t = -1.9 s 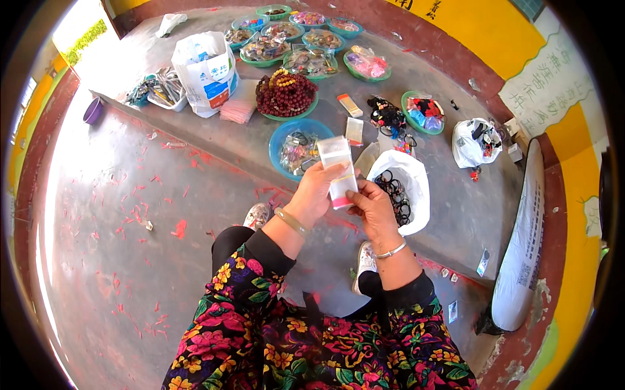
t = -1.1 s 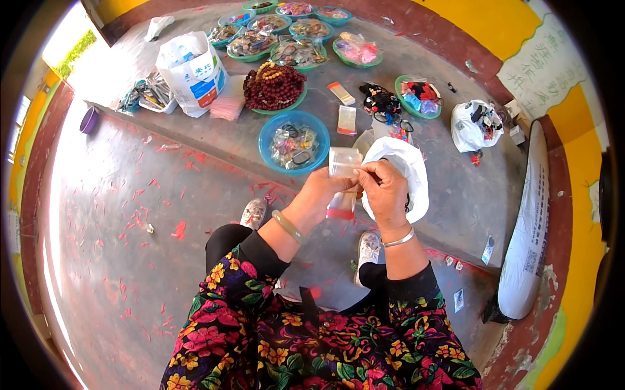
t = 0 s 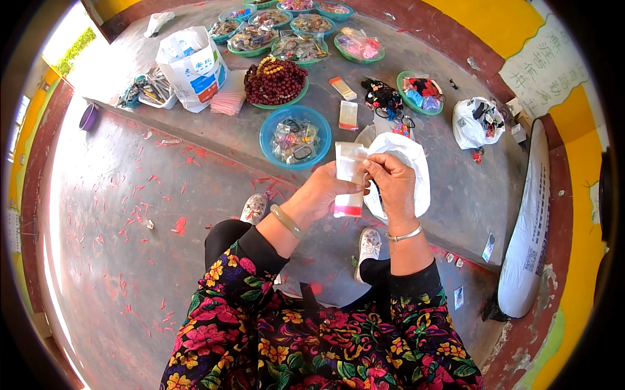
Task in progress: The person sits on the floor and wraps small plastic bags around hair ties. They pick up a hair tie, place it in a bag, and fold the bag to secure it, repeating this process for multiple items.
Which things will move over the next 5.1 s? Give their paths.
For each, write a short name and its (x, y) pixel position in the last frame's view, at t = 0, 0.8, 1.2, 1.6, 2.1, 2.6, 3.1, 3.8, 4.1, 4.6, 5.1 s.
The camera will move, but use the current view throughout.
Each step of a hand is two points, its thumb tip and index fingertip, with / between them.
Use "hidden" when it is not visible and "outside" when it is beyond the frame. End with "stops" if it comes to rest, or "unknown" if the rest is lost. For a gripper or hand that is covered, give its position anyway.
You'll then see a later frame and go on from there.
stack of small clear bags with red headers: (350, 179) (341, 181) (347, 178) (358, 187) (407, 207) (347, 199) (359, 167) stops
single small clear bag with red header: hidden hidden hidden hidden (389, 169) (395, 166) (393, 170) (368, 158) (365, 159) stops
left hand: (361, 184)/(364, 164) (360, 187)/(365, 165) (365, 192)/(370, 164) (364, 200)/(370, 172) (359, 205)/(368, 183) (332, 202)/(330, 194) (345, 172)/(346, 160) (357, 159)/(362, 163) (357, 164)/(360, 166) stops
right hand: (366, 162)/(367, 162) (364, 166)/(366, 163) (376, 158)/(373, 157) (379, 155)/(378, 157) (410, 150)/(408, 152) (426, 148)/(422, 151) (421, 151)/(416, 156) (387, 159)/(378, 161) (371, 170)/(368, 170) stops

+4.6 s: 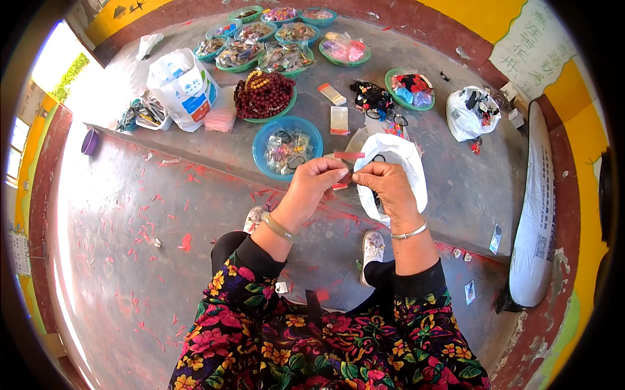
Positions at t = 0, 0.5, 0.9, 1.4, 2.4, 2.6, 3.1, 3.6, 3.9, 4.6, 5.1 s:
single small clear bag with red header: (350, 165) (349, 166) (349, 166) (343, 165) (340, 172) (342, 175) (341, 176) (340, 175) (340, 189) stops
left hand: (343, 170)/(345, 168) (341, 171)/(345, 167) (341, 171)/(346, 163) (332, 158)/(341, 159) (329, 163)/(332, 163) (334, 169)/(334, 169) (339, 174)/(336, 173) (332, 167)/(332, 170) (332, 189)/(329, 186) stops
right hand: (356, 176)/(354, 177) (354, 177)/(355, 178) (354, 176)/(363, 176) (355, 170)/(359, 173) (364, 166)/(362, 165) (361, 167)/(359, 166) (362, 167)/(361, 165) (364, 163)/(364, 160) (350, 187)/(343, 178) (346, 203)/(343, 200) (347, 198)/(347, 199)

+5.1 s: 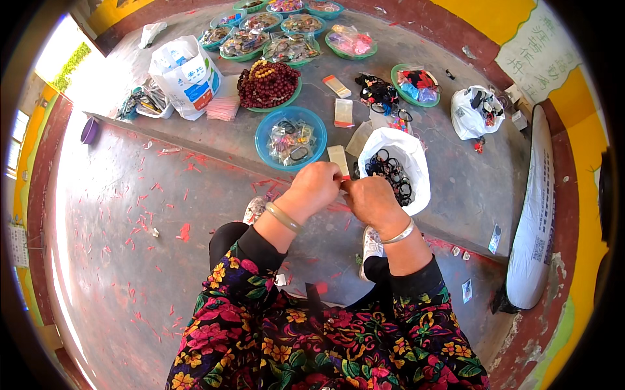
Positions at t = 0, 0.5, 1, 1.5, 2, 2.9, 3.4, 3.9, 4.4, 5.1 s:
single small clear bag with red header: (344, 184) (359, 167) (354, 174) (352, 173) (357, 168) (353, 179) (351, 179) (353, 177) stops
left hand: (339, 181)/(337, 177) (349, 180)/(350, 179) (352, 186)/(352, 178) (344, 178)/(344, 177) (347, 182)/(348, 176) (352, 186)/(357, 177) (348, 188)/(352, 175) (345, 188)/(349, 179) (351, 190)/(353, 180) (353, 191)/(356, 182)
right hand: (351, 191)/(351, 192) (358, 175)/(354, 178) (354, 181)/(351, 184) (359, 177)/(357, 173) (359, 175)/(358, 153) (366, 190)/(343, 150) (369, 188)/(351, 147) (368, 184)/(354, 146) (364, 177)/(356, 147) (361, 186)/(353, 152)

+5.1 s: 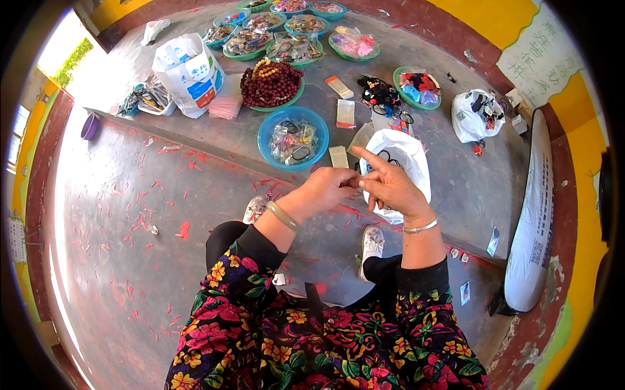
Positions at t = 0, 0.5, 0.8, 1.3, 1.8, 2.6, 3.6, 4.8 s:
single small clear bag with red header: (358, 179) (356, 177) (358, 175) (363, 173) (361, 160) (343, 165) (339, 165) (348, 172)
left hand: (355, 191)/(358, 182) (352, 188)/(353, 179) (351, 186)/(355, 178) (358, 188)/(362, 181) (348, 168)/(354, 167) (342, 160)/(345, 164) (333, 161)/(340, 161) (344, 165)/(350, 166)
right hand: (364, 186)/(357, 152) (363, 181)/(361, 144) (363, 180)/(362, 144) (366, 183)/(363, 145) (373, 169)/(377, 130) (344, 182)/(327, 156) (384, 170)/(383, 167) (408, 168)/(408, 164)

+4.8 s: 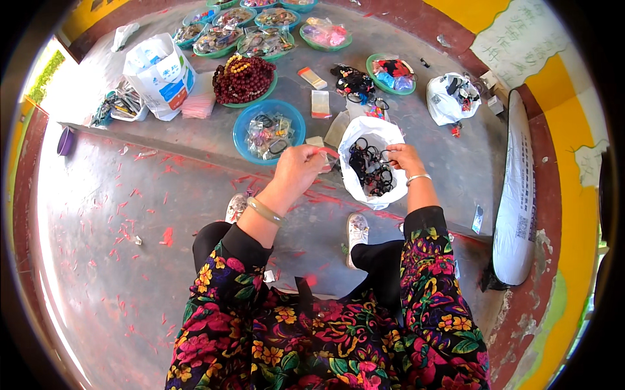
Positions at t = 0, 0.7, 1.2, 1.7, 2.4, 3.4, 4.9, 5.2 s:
black hair tie: (387, 156) (334, 153) (334, 160) (336, 164) (338, 164) (336, 168) (333, 180) (327, 165)
left hand: (324, 155)/(330, 155) (326, 159)/(324, 166) (325, 162)/(327, 164) (328, 166)/(334, 166) (329, 162)/(335, 161) (330, 154)/(340, 154) (330, 161)/(340, 163) (321, 144)/(333, 142)
right hand: (387, 153)/(386, 149) (347, 146)/(341, 142) (345, 159)/(339, 154) (346, 160)/(340, 157) (350, 158)/(347, 152) (352, 161)/(340, 156) (342, 172)/(338, 165) (344, 153)/(344, 140)

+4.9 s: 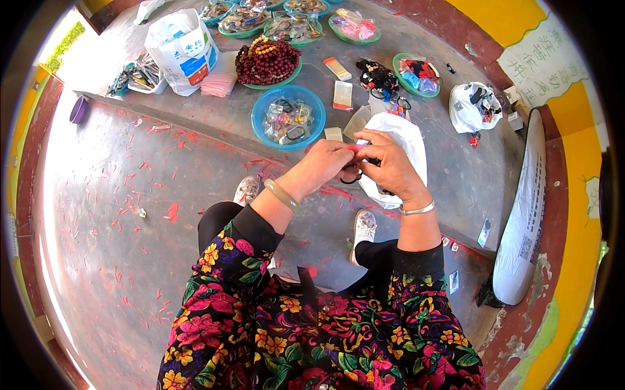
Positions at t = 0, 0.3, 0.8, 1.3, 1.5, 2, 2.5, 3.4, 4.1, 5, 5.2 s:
single small clear bag with red header: (353, 161) (348, 149) (353, 148) (356, 146) (352, 144) (339, 136) (337, 130) (356, 150) (351, 151) stops
black hair tie: (351, 173) (347, 156) (353, 158) (354, 157) (352, 156) (341, 144) (339, 140) (354, 158) (346, 160) hidden hidden
left hand: (350, 153)/(359, 156) (343, 134)/(355, 134) (353, 140)/(360, 138) (350, 137)/(357, 140) (345, 135)/(354, 138) (328, 125)/(337, 126) (324, 119)/(335, 119) (350, 135)/(361, 136) (349, 140)/(357, 142) (344, 155)/(353, 149) (344, 154)/(353, 149)
right hand: (361, 166)/(357, 158) (366, 147)/(366, 133) (364, 145)/(362, 144) (369, 139)/(364, 141) (368, 138)/(364, 140) (354, 153)/(353, 158) (356, 152)/(356, 155) (377, 132)/(371, 135) (368, 140)/(368, 135) (356, 152)/(360, 153) (357, 151)/(361, 151)

